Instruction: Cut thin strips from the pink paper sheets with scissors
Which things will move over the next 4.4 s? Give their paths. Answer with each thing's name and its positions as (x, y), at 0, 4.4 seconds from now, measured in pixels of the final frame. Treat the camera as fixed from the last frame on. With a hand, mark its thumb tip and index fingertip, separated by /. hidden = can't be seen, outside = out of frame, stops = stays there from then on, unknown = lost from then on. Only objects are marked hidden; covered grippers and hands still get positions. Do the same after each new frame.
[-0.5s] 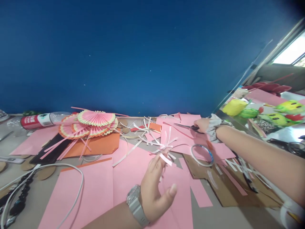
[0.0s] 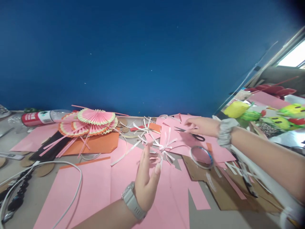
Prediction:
left hand: (156, 161)/(149, 143) (164, 166)/(179, 191)

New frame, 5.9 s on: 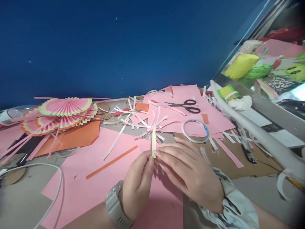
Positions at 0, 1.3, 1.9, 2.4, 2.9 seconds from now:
right hand: (165, 160)/(154, 154) (166, 164)/(152, 158) (163, 159)/(152, 149) (164, 160)/(149, 146) (164, 158)/(147, 152)

